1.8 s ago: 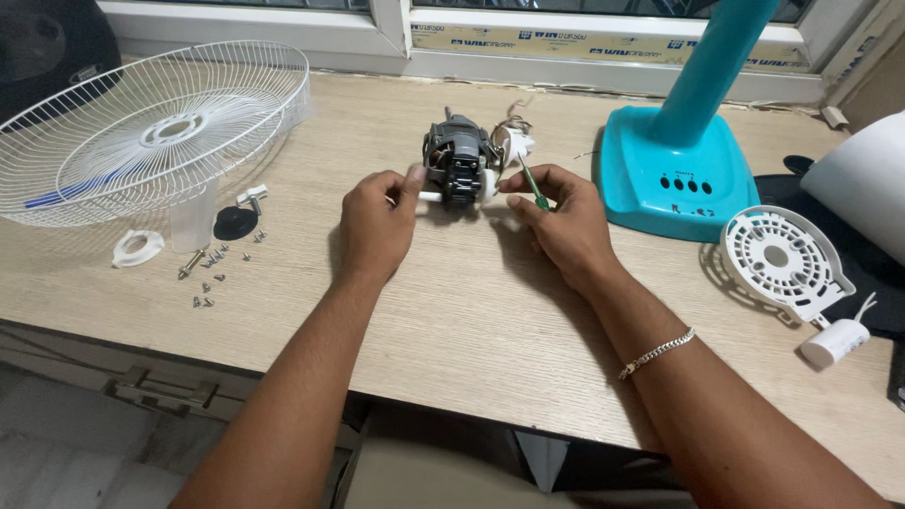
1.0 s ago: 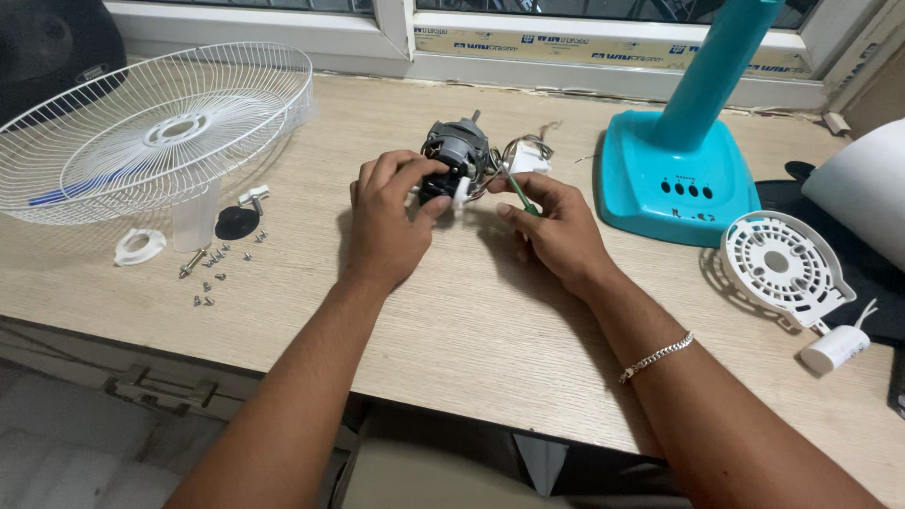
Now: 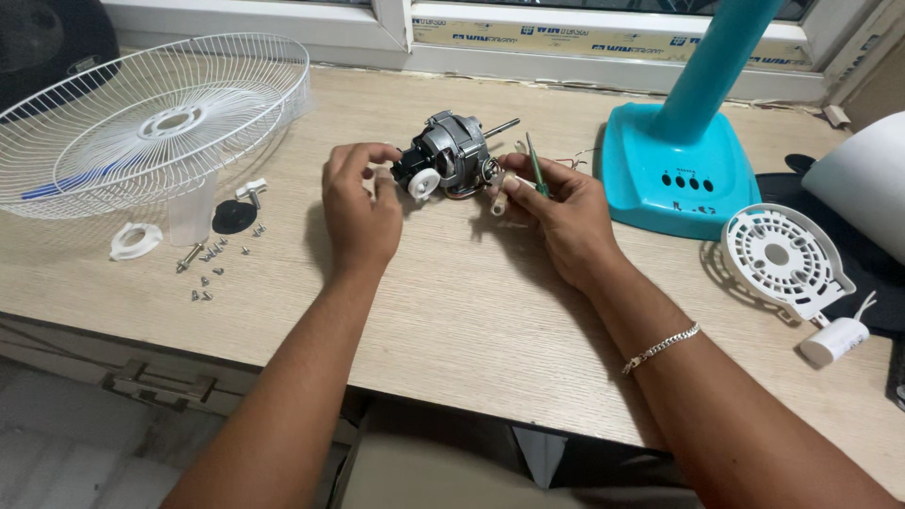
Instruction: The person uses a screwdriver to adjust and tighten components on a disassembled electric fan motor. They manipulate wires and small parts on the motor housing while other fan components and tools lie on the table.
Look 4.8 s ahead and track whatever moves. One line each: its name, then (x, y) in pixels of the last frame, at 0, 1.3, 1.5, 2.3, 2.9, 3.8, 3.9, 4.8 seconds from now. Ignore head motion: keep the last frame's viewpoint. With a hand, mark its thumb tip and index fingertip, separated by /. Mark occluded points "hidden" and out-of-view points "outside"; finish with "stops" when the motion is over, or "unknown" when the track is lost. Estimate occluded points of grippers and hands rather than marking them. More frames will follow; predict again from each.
green screwdriver: (536, 170) (563, 163) (562, 163) (542, 176) (536, 179) (504, 219) (514, 199) (583, 152)
curved brass link arm: (501, 199) (520, 184) (518, 202) (505, 176) (499, 178) (473, 234) (480, 230) (480, 230)
white plastic motor pivot bracket: hidden (513, 176) (513, 176) (518, 157) (508, 157) (514, 166) stops
left hand: (385, 174)/(397, 160) (444, 204)/(442, 174) (445, 200)/(441, 174) (439, 184)/(426, 160) (425, 177)/(415, 149) (421, 181)/(415, 161) stops
right hand: (513, 180)/(504, 161) (538, 169)/(532, 155) (533, 170)/(536, 160) (516, 176)/(509, 171) (510, 181)/(500, 180) (477, 228)/(484, 213) (486, 201)/(494, 182) (575, 140)/(573, 147)

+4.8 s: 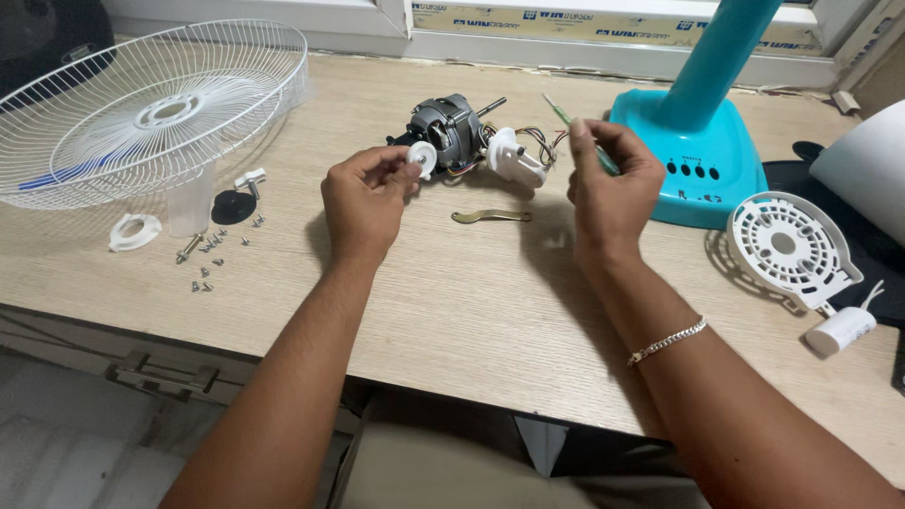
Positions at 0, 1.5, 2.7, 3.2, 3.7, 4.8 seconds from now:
green screwdriver: (584, 137) (481, 183) (480, 180) (480, 178) (475, 180) (469, 177)
left hand: (416, 168)/(410, 151) (424, 170)/(420, 159) stops
right hand: (576, 125)/(574, 132) (473, 172)/(469, 196) (474, 180)/(470, 176) (473, 186)/(468, 173) (473, 181)/(471, 180) (467, 185)/(461, 167)

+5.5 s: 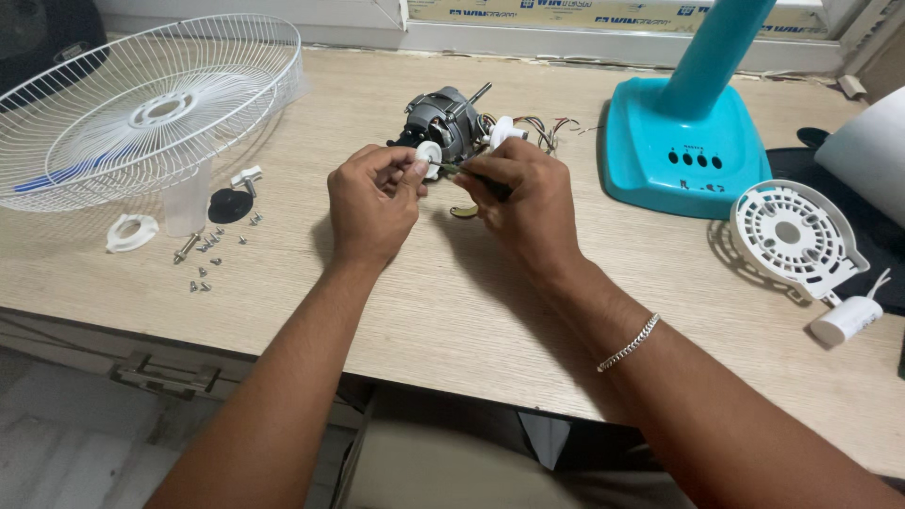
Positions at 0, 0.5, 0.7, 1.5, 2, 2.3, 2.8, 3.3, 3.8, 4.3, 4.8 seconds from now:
grey electric fan motor: (441, 124) (442, 124) (442, 125) (443, 125) (441, 125) (442, 124) (444, 126) (464, 131) stops
green screwdriver: (470, 174) (475, 174) (474, 176) (484, 173) (474, 172) (477, 170) (486, 152) (475, 157) (482, 156) stops
white plastic motor pivot bracket: (508, 134) (508, 134) (508, 134) (508, 134) (508, 134) (508, 134) (508, 134) (542, 158) stops
left hand: (422, 165)/(422, 158) (424, 165)/(422, 163) (425, 164)/(422, 162) (425, 165)/(424, 162) (425, 166)/(423, 162) (426, 164)/(425, 162) (426, 165)/(425, 161) (445, 173)/(442, 169) stops
right hand: (458, 179)/(464, 165) (465, 162)/(474, 174) (458, 170)/(466, 170) (456, 157)/(466, 154) (459, 173)/(466, 164) (453, 176)/(467, 152) (476, 159)/(484, 156) (452, 165)/(454, 179) (451, 167)/(454, 168) (447, 172)/(457, 174) (451, 171)/(457, 166)

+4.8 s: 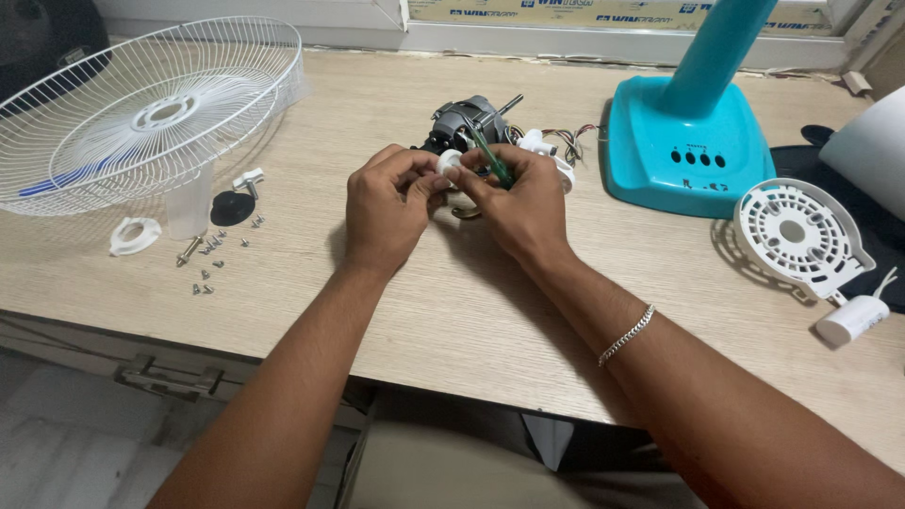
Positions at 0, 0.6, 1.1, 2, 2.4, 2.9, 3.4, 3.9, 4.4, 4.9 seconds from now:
green screwdriver: (486, 154) (491, 154) (483, 204) (442, 173) (444, 170) (446, 172) (454, 168) (456, 164) (454, 174) (459, 178)
white plastic motor pivot bracket: (546, 154) (533, 146) (559, 182) (559, 182) (559, 182) (559, 182) hidden hidden hidden hidden
left hand: (443, 174)/(443, 168) (430, 166)/(431, 159) (432, 171)/(425, 151) (419, 182)/(425, 169) (427, 175)/(423, 165) (438, 182)/(425, 163) (425, 178)/(433, 168) (433, 177)/(446, 140) (429, 184)/(442, 156) (434, 180)/(431, 162)
right hand: (455, 171)/(460, 167) (469, 157)/(470, 155) (486, 216)/(487, 202) (471, 176)/(463, 166) (471, 177)/(465, 164) (472, 174)/(464, 166) (490, 170)/(475, 161) (493, 166)/(476, 156) (491, 175)/(471, 165) (491, 172)/(473, 166)

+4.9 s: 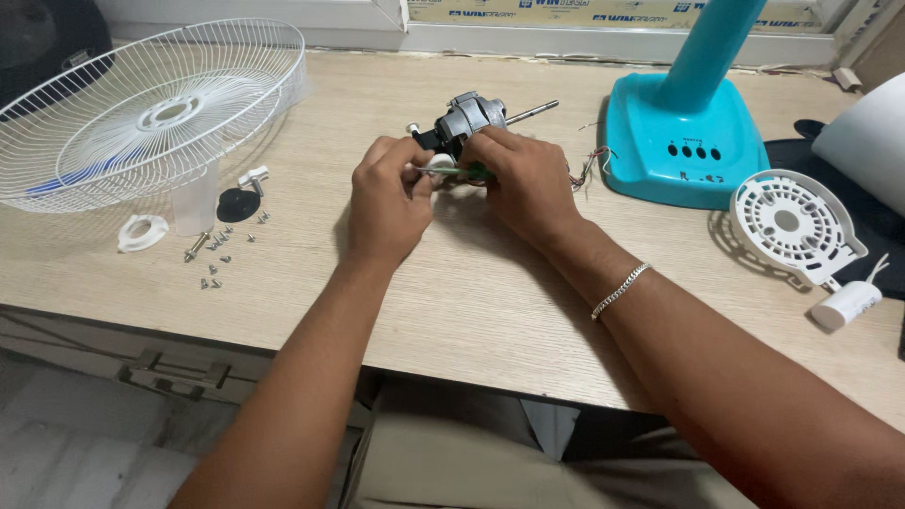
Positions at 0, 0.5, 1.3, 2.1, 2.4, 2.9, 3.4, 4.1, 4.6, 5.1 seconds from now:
grey electric fan motor: (468, 127) (466, 130) (469, 130) (483, 132) (483, 141) (491, 152) stops
green screwdriver: (458, 173) (471, 164) (474, 158) (525, 126) (522, 118) (570, 2) (478, 54) (468, 88) stops
curved brass link arm: hidden hidden hidden (506, 168) (513, 153) (524, 44) (490, 98) (469, 123) stops
white plastic motor pivot bracket: hidden hidden hidden hidden hidden (559, 117) (555, 142) stops
left hand: (433, 175)/(430, 157) (432, 188)/(447, 156) (401, 190)/(449, 112) (479, 189)/(482, 104) (493, 181)/(468, 105) (483, 144)/(455, 115) (472, 141)/(457, 99) (469, 140)/(443, 114) (470, 136)/(439, 112) (470, 140)/(447, 114)
right hand: (490, 166)/(472, 160) (485, 166)/(483, 155) (500, 162)/(485, 150) (517, 139)/(524, 135) (523, 134)/(521, 126) (526, 18)/(532, 28) (470, 94)/(482, 87) (467, 120)/(481, 108) (472, 122)/(482, 106) (465, 114)/(476, 100)

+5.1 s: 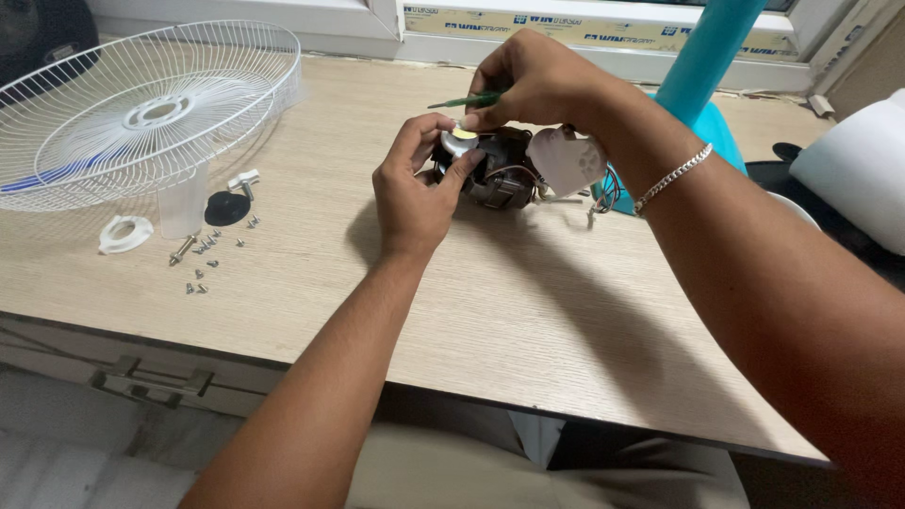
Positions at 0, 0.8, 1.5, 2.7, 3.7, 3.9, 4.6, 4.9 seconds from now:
green screwdriver: (471, 100) (469, 77) (469, 98) (472, 99) (480, 97) (489, 116) (482, 105) (480, 102)
curved brass link arm: (471, 133) (492, 126) (483, 126) (476, 127) (502, 130) (474, 143) stops
right hand: (470, 129)/(482, 116) (463, 104)/(465, 89) (461, 126)/(460, 107) (464, 131)/(465, 111) (477, 128)/(478, 109) (495, 144)/(497, 122) (488, 135)/(493, 117) (482, 133)/(482, 116)

